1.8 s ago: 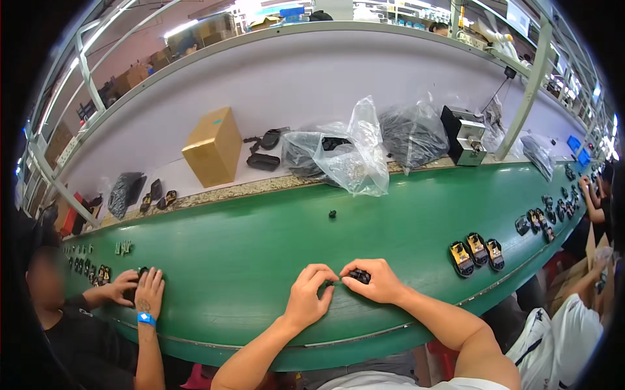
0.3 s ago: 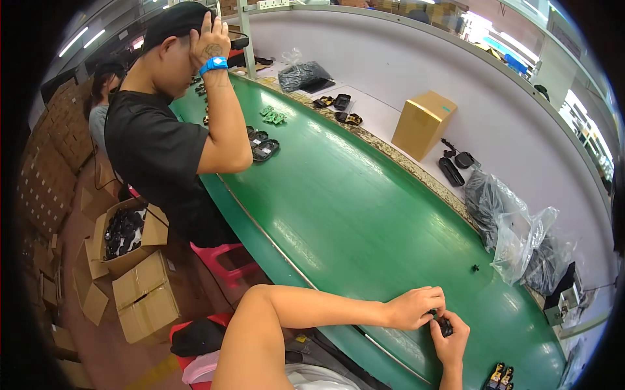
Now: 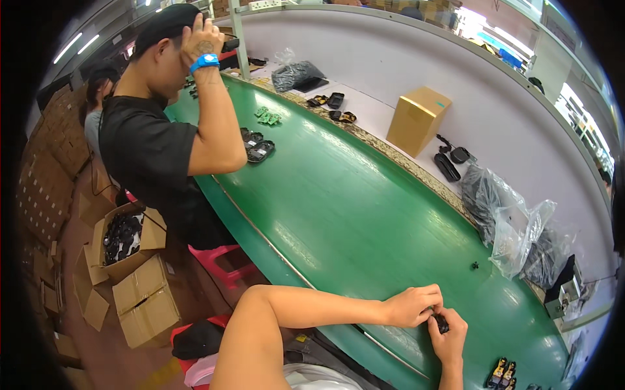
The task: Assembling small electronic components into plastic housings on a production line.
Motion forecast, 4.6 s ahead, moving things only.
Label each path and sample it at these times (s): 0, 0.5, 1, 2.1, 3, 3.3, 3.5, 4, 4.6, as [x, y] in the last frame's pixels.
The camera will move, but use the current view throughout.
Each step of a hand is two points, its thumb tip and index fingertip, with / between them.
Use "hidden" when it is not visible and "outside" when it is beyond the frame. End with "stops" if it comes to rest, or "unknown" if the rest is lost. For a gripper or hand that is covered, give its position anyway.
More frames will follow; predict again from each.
bunch of small black scroll wheels: [440, 323] [441, 325] [443, 322] [455, 321] [459, 315] [457, 313] [465, 308] [472, 292] [459, 290]
single small black scroll wheel: [474, 265] [474, 265] [474, 265] [474, 265] [474, 265] [495, 294] hidden hidden hidden
left hand: [431, 311]/[435, 309] [433, 315]/[442, 310] [433, 312]/[440, 309] [494, 291]/[508, 282] [468, 277]/[484, 260] [460, 280]/[475, 270] [460, 283]/[473, 279] [454, 296]/[476, 282] [446, 297]/[459, 282]
right hand: [431, 320]/[437, 311] [429, 321]/[438, 314] [431, 318]/[437, 313] [457, 308]/[452, 307] [463, 301]/[455, 294] [465, 298]/[456, 293] [474, 293]/[466, 289] [472, 284]/[468, 282] [462, 286]/[458, 285]

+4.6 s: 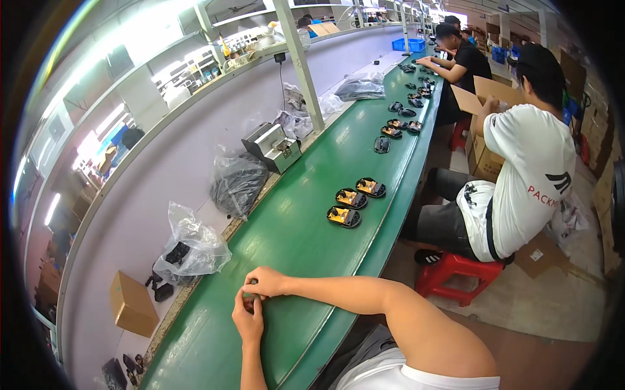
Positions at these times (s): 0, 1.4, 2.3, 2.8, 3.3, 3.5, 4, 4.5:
bunch of small black scroll wheels: [252, 288] [261, 313] [265, 321] [263, 323] [264, 326] [264, 326] [261, 320] [267, 316]
left hand: [259, 299]/[246, 288] [261, 325]/[251, 320] [252, 327]/[247, 321] [255, 330]/[246, 325] [253, 332]/[240, 325] [251, 331]/[238, 325] [249, 332]/[241, 326] [259, 329]/[253, 323]
right hand: [244, 289]/[248, 288] [251, 321]/[259, 324] [247, 321]/[255, 326] [244, 318]/[254, 327] [247, 322]/[253, 334] [247, 323]/[254, 333] [251, 324]/[251, 326] [263, 321]/[261, 321]

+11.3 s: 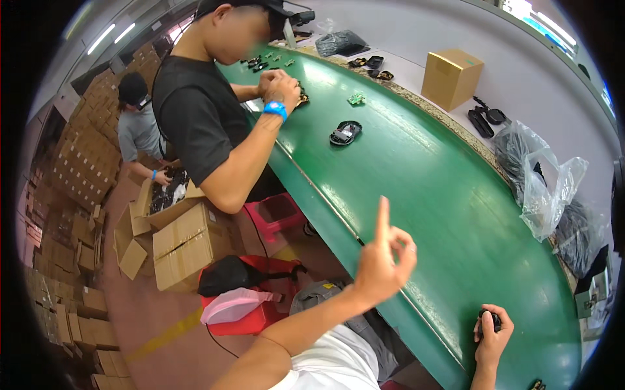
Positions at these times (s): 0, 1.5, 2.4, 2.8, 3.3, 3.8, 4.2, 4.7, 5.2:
bunch of small black scroll wheels: [490, 321] [491, 354] [493, 353] [493, 360] [512, 340] [485, 324] [482, 336] stops
left hand: [410, 247]/[378, 198] [483, 348]/[499, 337] [476, 361]/[503, 342] [473, 381]/[491, 378] [451, 387]/[458, 385] [478, 330]/[487, 321] [471, 336]/[475, 333] [470, 335]/[476, 331] [470, 331]/[478, 330]
right hand: [485, 313]/[483, 310] [484, 342]/[483, 338] [489, 344]/[486, 340] [499, 355]/[489, 346] [514, 330]/[513, 323] [488, 309]/[486, 303] [487, 317]/[480, 311] stops

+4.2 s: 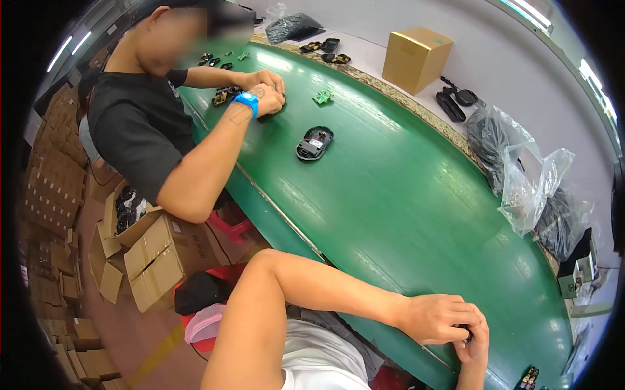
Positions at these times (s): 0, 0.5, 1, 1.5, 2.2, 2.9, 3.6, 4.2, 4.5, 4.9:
black mouse housing with yellow board: [314, 143] [314, 143] [314, 143] [314, 143] [314, 143] [314, 143] [314, 143] [314, 143] [284, 117] [358, 152]
left hand: [454, 339]/[458, 337] [452, 337]/[458, 334] [453, 332]/[460, 331] [452, 332]/[456, 331] [456, 337]/[456, 329] [451, 331]/[458, 326] [455, 333]/[454, 323] [409, 180]/[409, 162] [298, 89]/[295, 75] [267, 65]/[271, 49]
right hand: [468, 315]/[461, 308] [472, 313]/[461, 310] [471, 313]/[461, 312] [470, 316]/[460, 313] [472, 311]/[461, 311] [469, 314]/[458, 312] [471, 324]/[457, 314] [470, 315]/[463, 316] [472, 311]/[465, 312] [478, 324]/[471, 319]

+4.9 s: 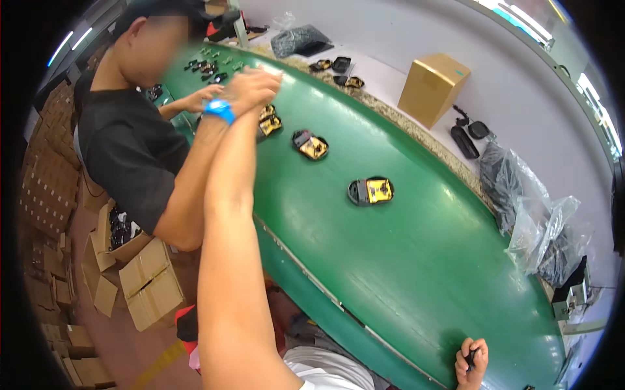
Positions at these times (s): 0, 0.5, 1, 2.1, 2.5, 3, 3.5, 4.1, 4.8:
black mouse housing with yellow board: [371, 191] [371, 191] [371, 191] [404, 265] [424, 336] stops
black mouse housing with yellow board: [311, 144] [311, 144] [311, 144] [311, 144] [311, 144] [311, 144] [383, 279] [400, 308] [400, 308]
black mouse housing with yellow board: [269, 127] [269, 127] [296, 153] [384, 279] stops
black mouse housing with yellow board: [266, 112] [281, 110] [314, 121] [325, 185] stops
left hand: [274, 90]/[279, 72] [287, 113]/[270, 98] [324, 135]/[317, 105] [391, 269]/[415, 229] [399, 269]/[415, 254] [359, 253]/[380, 242] [392, 289]/[395, 264] [356, 218]/[366, 194] [327, 182]/[336, 165]

